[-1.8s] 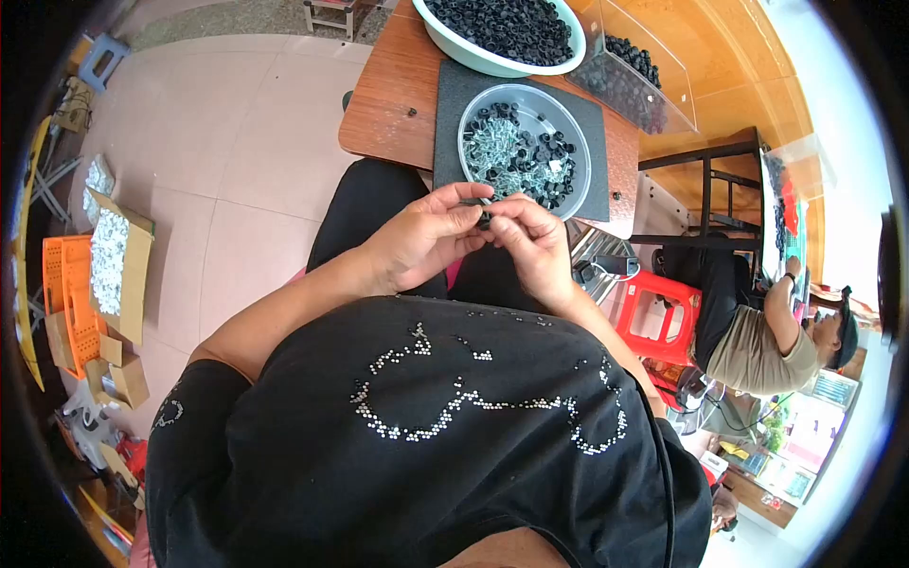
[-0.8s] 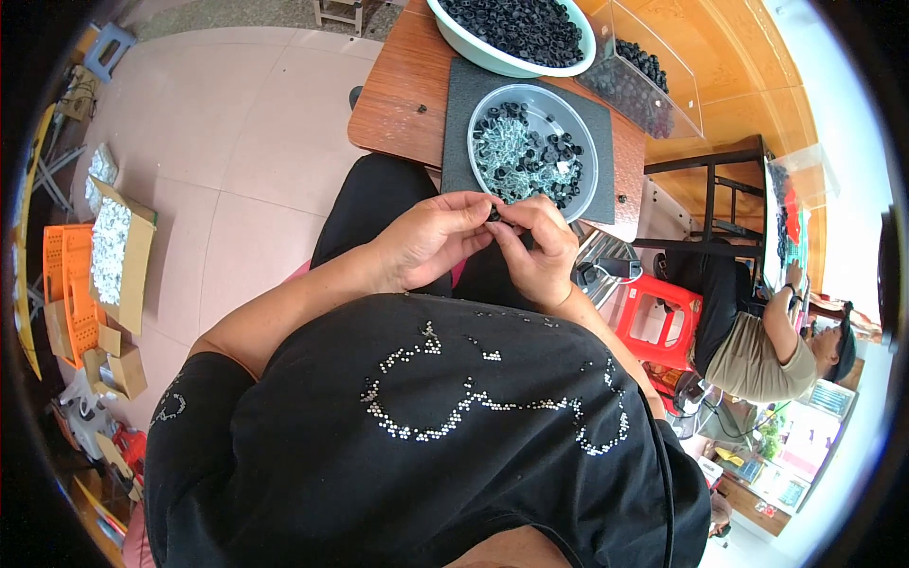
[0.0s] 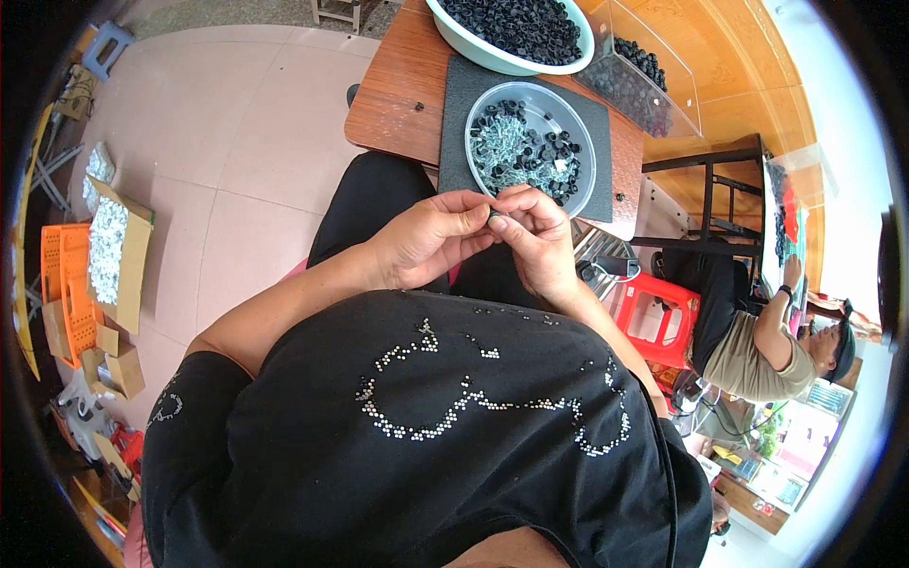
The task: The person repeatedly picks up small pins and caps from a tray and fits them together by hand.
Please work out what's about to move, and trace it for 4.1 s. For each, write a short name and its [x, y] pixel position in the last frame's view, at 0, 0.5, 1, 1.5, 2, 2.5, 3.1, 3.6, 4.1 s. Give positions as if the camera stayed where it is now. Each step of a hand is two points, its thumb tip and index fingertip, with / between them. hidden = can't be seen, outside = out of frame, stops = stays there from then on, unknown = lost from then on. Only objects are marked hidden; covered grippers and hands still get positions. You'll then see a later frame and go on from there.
small black plastic cap: hidden hidden hidden hidden hidden [535, 139] [469, 204] [470, 199] [466, 192]
left hand: [485, 201]/[502, 202] [485, 200]/[503, 196] [484, 204]/[500, 189] [487, 220]/[507, 202] [460, 201]/[477, 188] [461, 204]/[478, 194] [464, 196]/[478, 194] [466, 191]/[476, 194] [460, 184]/[471, 185]
right hand: [501, 218]/[504, 204] [503, 218]/[510, 194] [503, 221]/[510, 191] [494, 222]/[501, 207] [654, 78]/[653, 77] [542, 142]/[545, 139] [480, 212]/[479, 196] [561, 139]/[557, 131] [555, 131]/[554, 129]

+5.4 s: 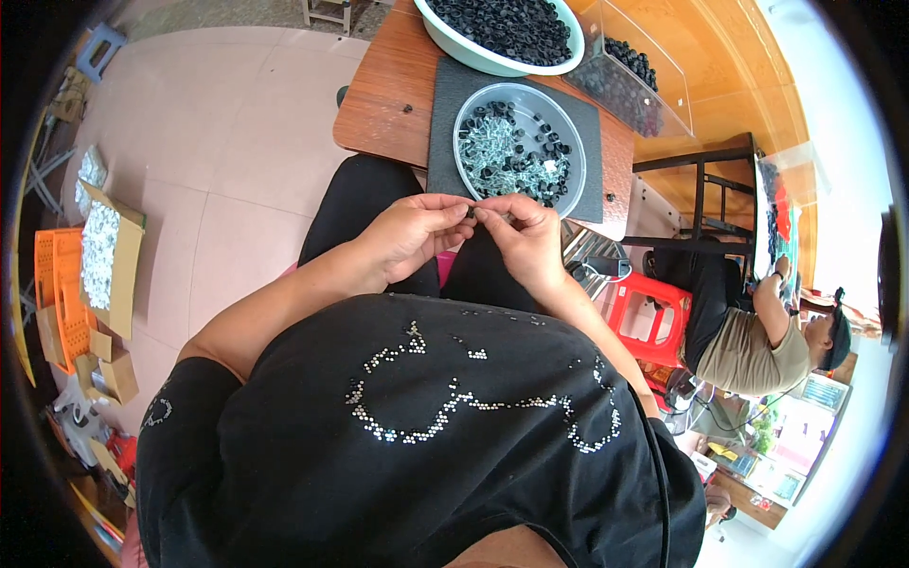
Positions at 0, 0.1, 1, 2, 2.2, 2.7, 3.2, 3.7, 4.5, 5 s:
small black plastic cap: hidden hidden [521, 163] [501, 192] [506, 198] [490, 208] [489, 212] stops
left hand: [465, 200]/[478, 204] [465, 203]/[478, 206] [457, 193]/[470, 193] [464, 195]/[482, 197] [459, 191]/[475, 187] [458, 187]/[470, 181] [461, 193]/[477, 189] [466, 199]/[482, 193] [463, 195]/[478, 190] [470, 200]/[481, 197]
right hand: [485, 213]/[485, 206] [482, 213]/[482, 207] [529, 168]/[533, 162] [503, 196]/[509, 184] [505, 205]/[510, 195] [489, 213]/[498, 205] [483, 216]/[496, 205] [481, 217]/[491, 201] [483, 220]/[495, 195] [481, 225]/[490, 199]

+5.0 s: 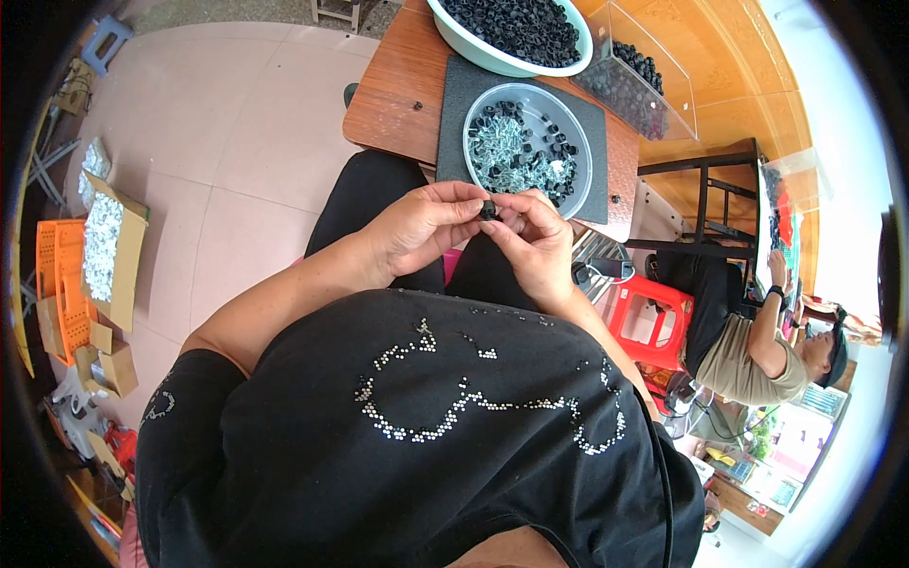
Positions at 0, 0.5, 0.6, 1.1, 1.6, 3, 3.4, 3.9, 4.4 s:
small black plastic cap: hidden hidden hidden hidden hidden [525, 147] [472, 194] stops
left hand: [479, 197]/[489, 195] [480, 195]/[485, 198] [481, 195]/[485, 197] [482, 195]/[487, 200] [481, 199]/[488, 204] [456, 199]/[470, 195] [468, 194]/[482, 195] stops
right hand: [489, 222]/[499, 196] [484, 225]/[492, 202] [484, 225]/[493, 202] [485, 223]/[494, 201] [489, 221]/[496, 203] [537, 147]/[542, 140] [486, 196]/[488, 182] [543, 176]/[546, 173] [546, 168]/[548, 159]

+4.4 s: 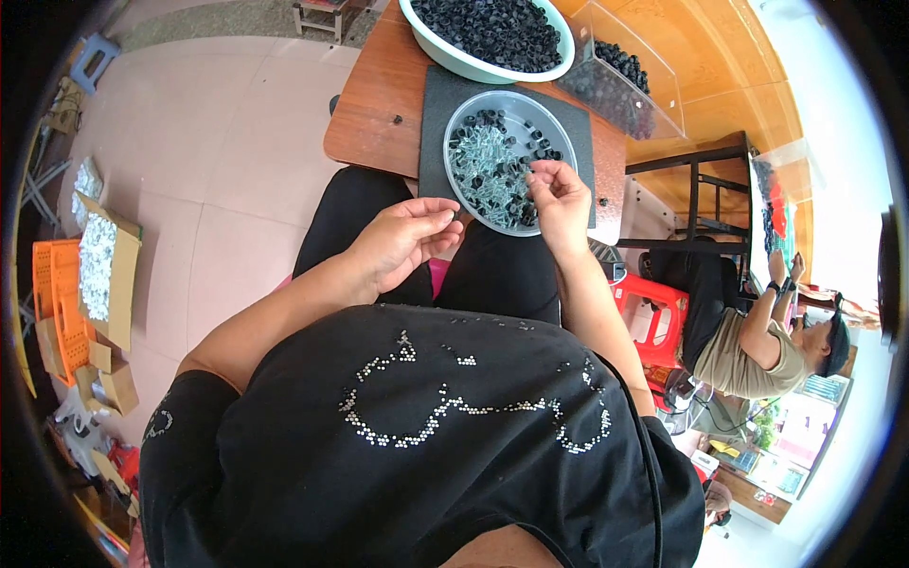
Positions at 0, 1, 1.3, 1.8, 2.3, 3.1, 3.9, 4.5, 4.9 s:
small black plastic cap: [457, 214] [466, 225] [468, 222] [468, 223] [473, 225] [457, 216] [455, 209] [463, 215] [465, 223]
small metal pin: [530, 169] [473, 223] [475, 220] [474, 222] [477, 225] [465, 212] [463, 211] [468, 211] [474, 216]
small black plastic cap: hidden hidden hidden hidden hidden hidden [513, 164] [484, 216] [497, 204]
left hand: [451, 208]/[461, 207] [460, 219]/[477, 216] [463, 218]/[474, 214] [468, 229]/[476, 217] [470, 229]/[479, 223] [454, 208]/[467, 204] [448, 201]/[462, 202] [453, 203]/[472, 206] [457, 211]/[471, 207]
right hand: [530, 178]/[531, 168] [480, 222]/[469, 212] [487, 220]/[479, 212] [490, 225]/[486, 218] [486, 229]/[487, 225] [512, 167]/[515, 158] [513, 168]/[517, 158] [471, 219]/[475, 200] [496, 214]/[500, 195]

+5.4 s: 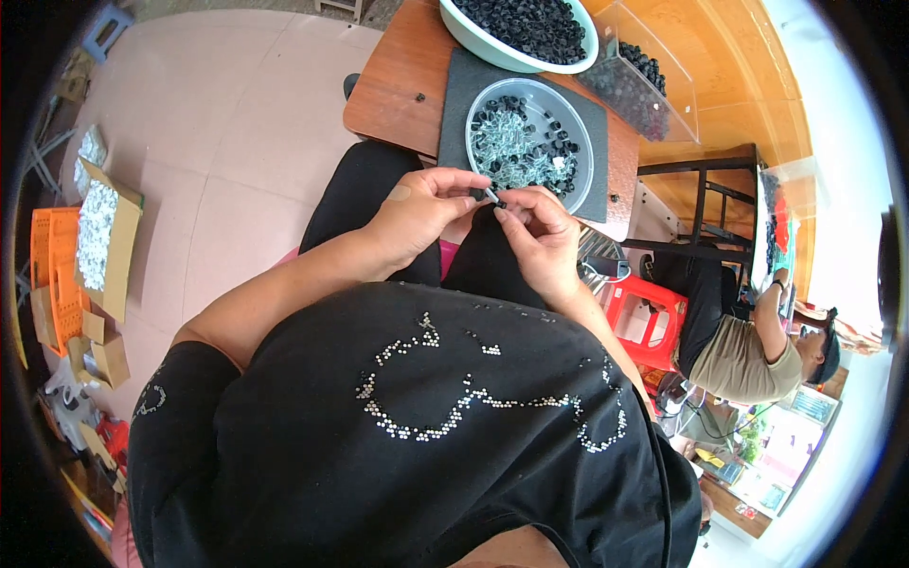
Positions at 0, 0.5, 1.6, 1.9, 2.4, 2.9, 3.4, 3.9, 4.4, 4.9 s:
small black plastic cap: [477, 193] [483, 196] [490, 202] [493, 204] [496, 205] [498, 207] [501, 204] hidden hidden hidden
left hand: [480, 197]/[492, 184] [480, 201]/[495, 185] [482, 189]/[493, 187] [485, 189]/[496, 188] [485, 190]/[490, 192] [487, 195]/[494, 197] [488, 196]/[499, 196] [468, 185]/[480, 174] [460, 190]/[478, 184] [468, 189]/[482, 191]
right hand: [503, 210]/[508, 196] [496, 209]/[504, 198] [489, 213]/[499, 190] [492, 214]/[499, 190] [497, 213]/[502, 199] [500, 212]/[505, 197] [503, 206]/[510, 201] [547, 168]/[547, 164] [554, 124]/[554, 114] [485, 194]/[487, 180]

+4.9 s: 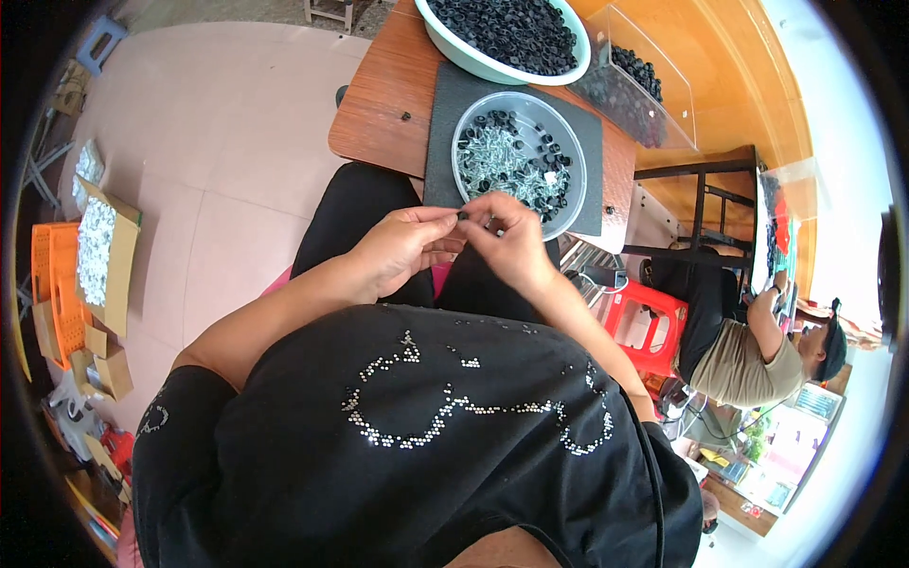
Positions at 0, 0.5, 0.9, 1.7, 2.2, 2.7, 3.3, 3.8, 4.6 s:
small black plastic cap: [463, 214] [459, 211] [451, 202] [466, 219] [485, 197] [508, 205] [498, 221] [490, 217] [474, 202]
small metal pin: hidden hidden hidden hidden hidden [522, 212] [510, 230] [499, 221] hidden
left hand: [456, 214]/[470, 214] [457, 207]/[459, 206] [448, 202]/[452, 198] [466, 215]/[469, 211] [485, 196]/[485, 191] [505, 203]/[511, 192] [496, 219]/[503, 211] [487, 211]/[501, 203] [469, 197]/[480, 198]
right hand: [473, 217]/[476, 203] [550, 175]/[550, 168] [547, 173]/[547, 165] [549, 186]/[552, 182] [537, 176]/[534, 174] [532, 223]/[531, 217] [522, 227]/[523, 224] [505, 224]/[507, 213] [540, 146]/[545, 141]

